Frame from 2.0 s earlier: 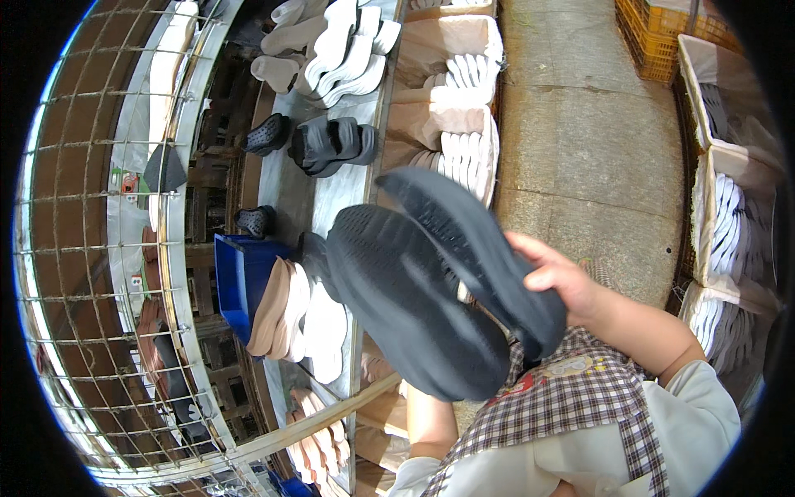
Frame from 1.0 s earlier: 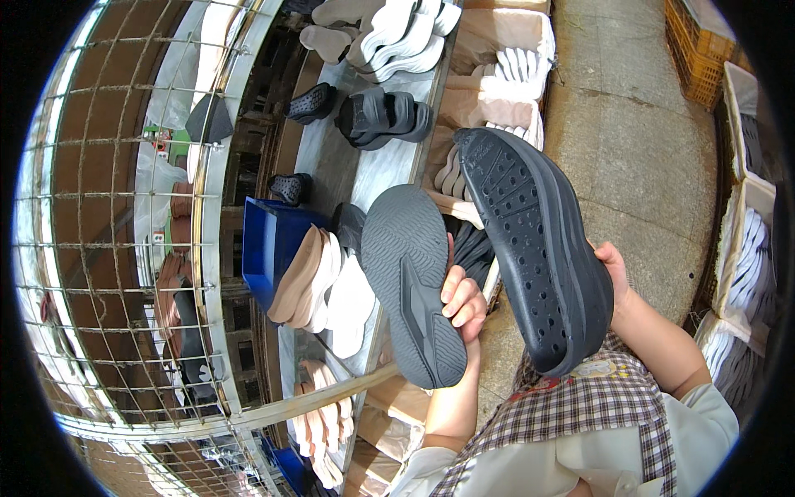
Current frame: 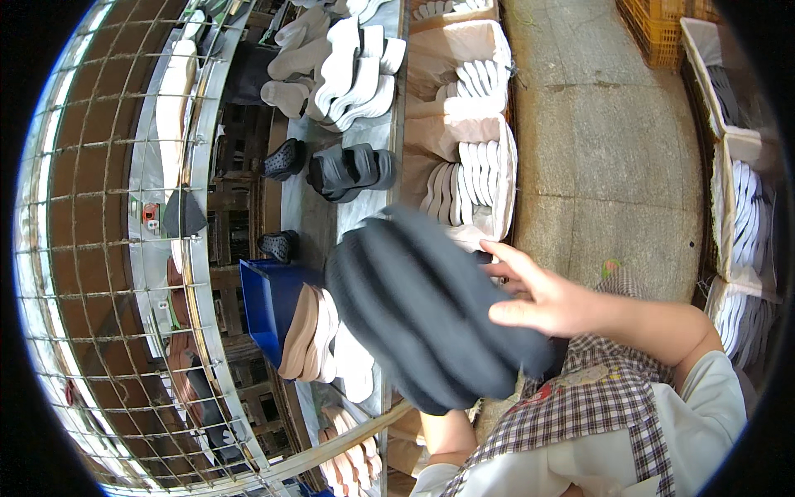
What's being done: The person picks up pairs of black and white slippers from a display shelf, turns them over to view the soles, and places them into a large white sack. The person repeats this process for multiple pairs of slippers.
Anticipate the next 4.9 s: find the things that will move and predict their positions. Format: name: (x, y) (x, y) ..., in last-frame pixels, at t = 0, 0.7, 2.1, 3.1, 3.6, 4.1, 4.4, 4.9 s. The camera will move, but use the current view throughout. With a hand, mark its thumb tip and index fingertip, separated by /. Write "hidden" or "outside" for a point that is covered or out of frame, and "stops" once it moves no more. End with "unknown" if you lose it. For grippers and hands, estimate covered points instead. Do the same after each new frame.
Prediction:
stack of black soles: (350, 171) (350, 168) (463, 303) (393, 269) (401, 264) hidden hidden hidden
pair of black soles: (429, 311) (520, 261) (350, 174) stops
pair of black soles: (280, 245) (280, 245) (280, 245) (280, 245) (280, 245) (280, 245) (277, 243) (307, 220)
left hand: (423, 320)/(444, 276) (344, 174)/(315, 168) (446, 344)/(435, 334) (400, 293)/(383, 281) (431, 281)/(415, 272) (378, 281)/(343, 264) (282, 252)/(287, 255) (294, 263)/(301, 263)
right hand: (496, 315)/(484, 251) (559, 232)/(529, 217) (542, 260)/(544, 258) (481, 285)/(482, 280) (484, 294)/(484, 289) (580, 303)/(581, 300) (563, 263)/(562, 248) (402, 200)/(387, 142)

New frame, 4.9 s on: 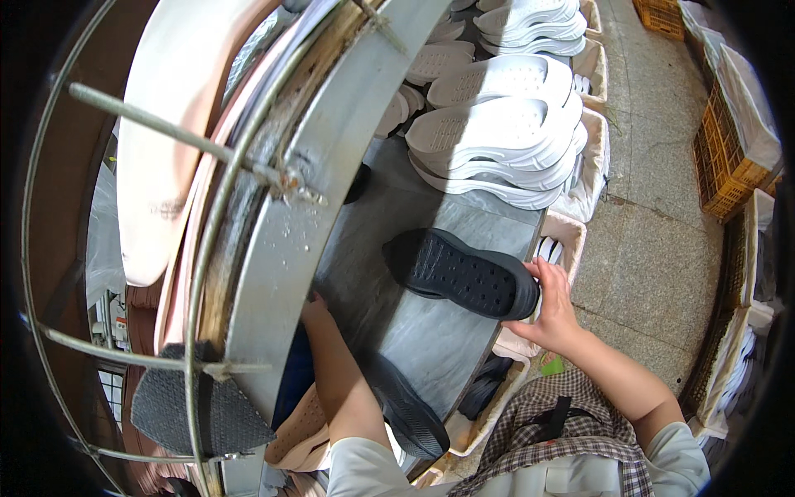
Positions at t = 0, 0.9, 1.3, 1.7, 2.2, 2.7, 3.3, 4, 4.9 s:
pair of black soles: (364, 307) (688, 320) (681, 348) (680, 348) (719, 339) (715, 335) (712, 334) (712, 348) (718, 393)
left hand: (291, 299)/(297, 299) (669, 409)/(620, 353) (638, 340)/(645, 330) (641, 341)/(645, 328) (662, 352)/(639, 312) (656, 358)/(634, 320) (649, 364)/(625, 328) (664, 338)/(638, 305) (641, 360)/(667, 330)
right hand: (508, 325)/(538, 259) (705, 291)/(659, 315) (695, 305)/(654, 334) (694, 306)/(657, 334) (722, 329)/(687, 310) (727, 351)/(684, 318) (709, 371)/(693, 323) (710, 338)/(699, 317) (682, 450)/(729, 371)

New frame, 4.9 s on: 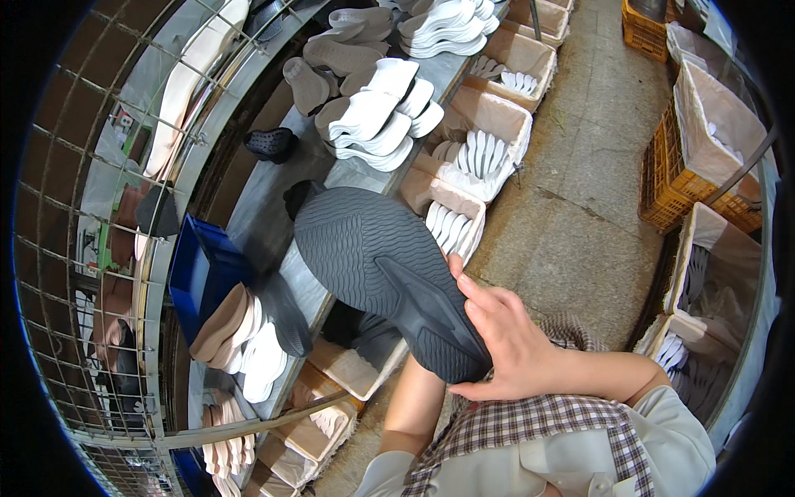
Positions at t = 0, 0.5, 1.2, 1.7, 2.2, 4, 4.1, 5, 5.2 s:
pair of black soles: (391, 280) (383, 279) (437, 274) (433, 291) (415, 301) (300, 260) stops
pair of black soles: (271, 144) (271, 144) (271, 144) (271, 144) (271, 144) (268, 147) (266, 149) (444, 249) (470, 269)
left hand: (411, 277)/(438, 259) (389, 280)/(415, 257) (430, 271)/(447, 249) (443, 308)/(378, 276) (436, 325)/(366, 295) (280, 151)/(279, 151) (273, 151)/(278, 152) (419, 273)/(402, 245) (456, 249)/(459, 243)
right hand: (460, 385)/(467, 296) (610, 242)/(566, 217) (515, 309)/(479, 267) (458, 332)/(450, 277) (444, 334)/(429, 282) (439, 296)/(443, 287) (441, 299)/(445, 290) (487, 244)/(473, 215) (511, 248)/(491, 239)

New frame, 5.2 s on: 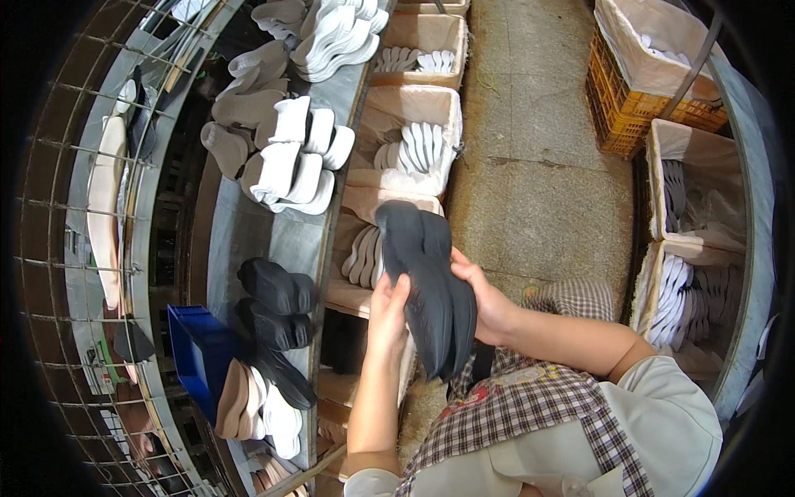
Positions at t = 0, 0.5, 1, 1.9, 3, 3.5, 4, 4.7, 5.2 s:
pair of black soles: (426, 288) (460, 301) (450, 301) (420, 300) (421, 296) (401, 301) (400, 291) (352, 315) (338, 325)
left hand: (404, 275)/(409, 263) (437, 292)/(449, 287) (429, 296)/(432, 284) (402, 313)/(388, 277) (416, 334)/(394, 301) (403, 306)/(407, 276) (403, 302)/(383, 273) (386, 307)/(398, 288) (349, 317)/(363, 303)
right hand: (454, 261)/(437, 251) (483, 267)/(457, 290) (473, 269)/(449, 283) (471, 311)/(443, 275) (468, 331)/(440, 294) (475, 301)/(442, 305) (465, 339)/(443, 294) (432, 407)/(404, 326) (540, 271)/(485, 227)

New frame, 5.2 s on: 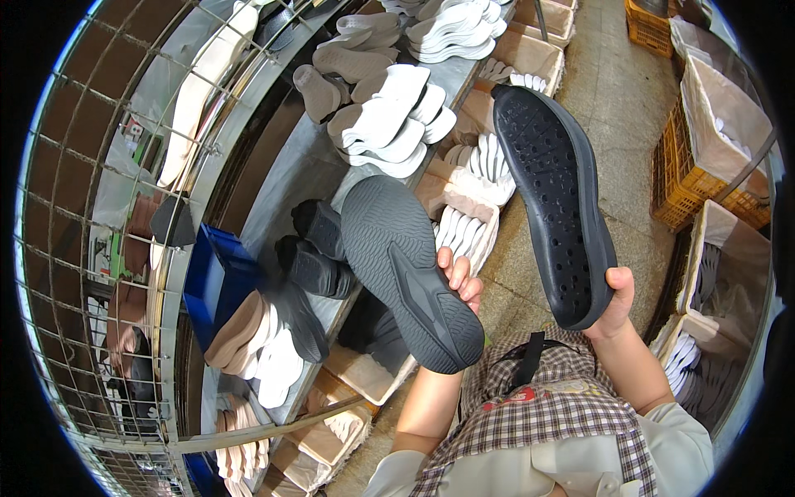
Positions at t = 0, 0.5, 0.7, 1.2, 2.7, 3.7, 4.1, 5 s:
pair of black soles: (416, 271) (470, 276) (456, 278) (425, 277) (323, 223) (314, 223) stops
single black sole: (302, 323) (302, 323) (302, 323) (302, 323) (303, 309) (276, 345) (271, 358) (301, 315)
left hand: (417, 273)/(436, 263) (461, 284)/(450, 248) (454, 303)/(433, 252) (427, 294)/(389, 273) (355, 322)/(324, 325) (367, 375)/(308, 392) (376, 386)/(315, 415) (355, 329)/(317, 328)
right hand: (609, 271)/(566, 227) (524, 332)/(503, 278) (514, 326)/(498, 272) (458, 324)/(461, 241) (300, 195)/(324, 202) (454, 348)/(448, 343) (475, 365)/(471, 362) (458, 359)/(454, 355)

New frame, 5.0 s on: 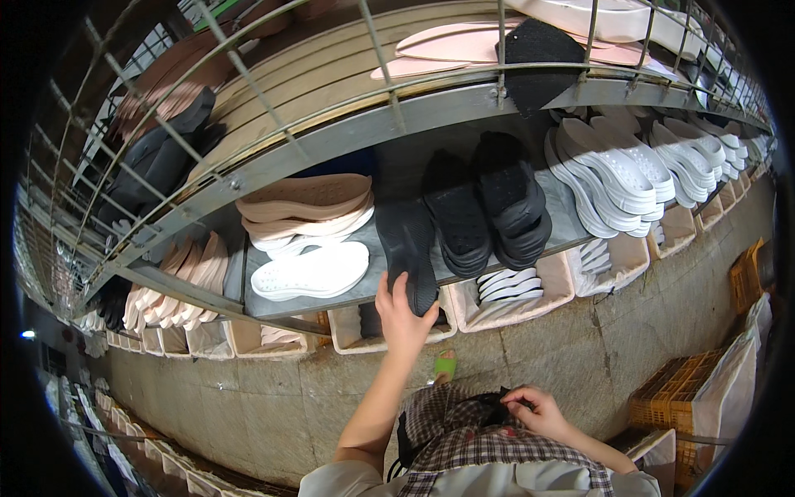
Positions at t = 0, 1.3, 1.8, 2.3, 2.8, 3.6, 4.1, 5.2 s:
pair of white soles: (613, 101) (613, 101) (613, 101) (613, 101) (613, 101) (616, 100) (647, 97) (752, 353)
single white sole: (565, 86) (565, 86) (565, 86) (565, 86) (574, 71) (598, 87) (587, 85) (678, 295)
left hand: (435, 305)/(403, 275) (468, 319)/(466, 299) (600, 352)/(622, 340) (606, 128)/(604, 103) (582, 91)/(577, 93) (613, 139)/(606, 137) (593, 81)/(583, 84) (685, 308)/(685, 315)
right hand: (509, 407)/(505, 401) (521, 425)/(518, 423) (553, 439)/(546, 436) (604, 381)/(600, 381) (604, 355)/(602, 355) (616, 127)/(622, 148) (652, 114)/(648, 116) (729, 378)/(715, 354)

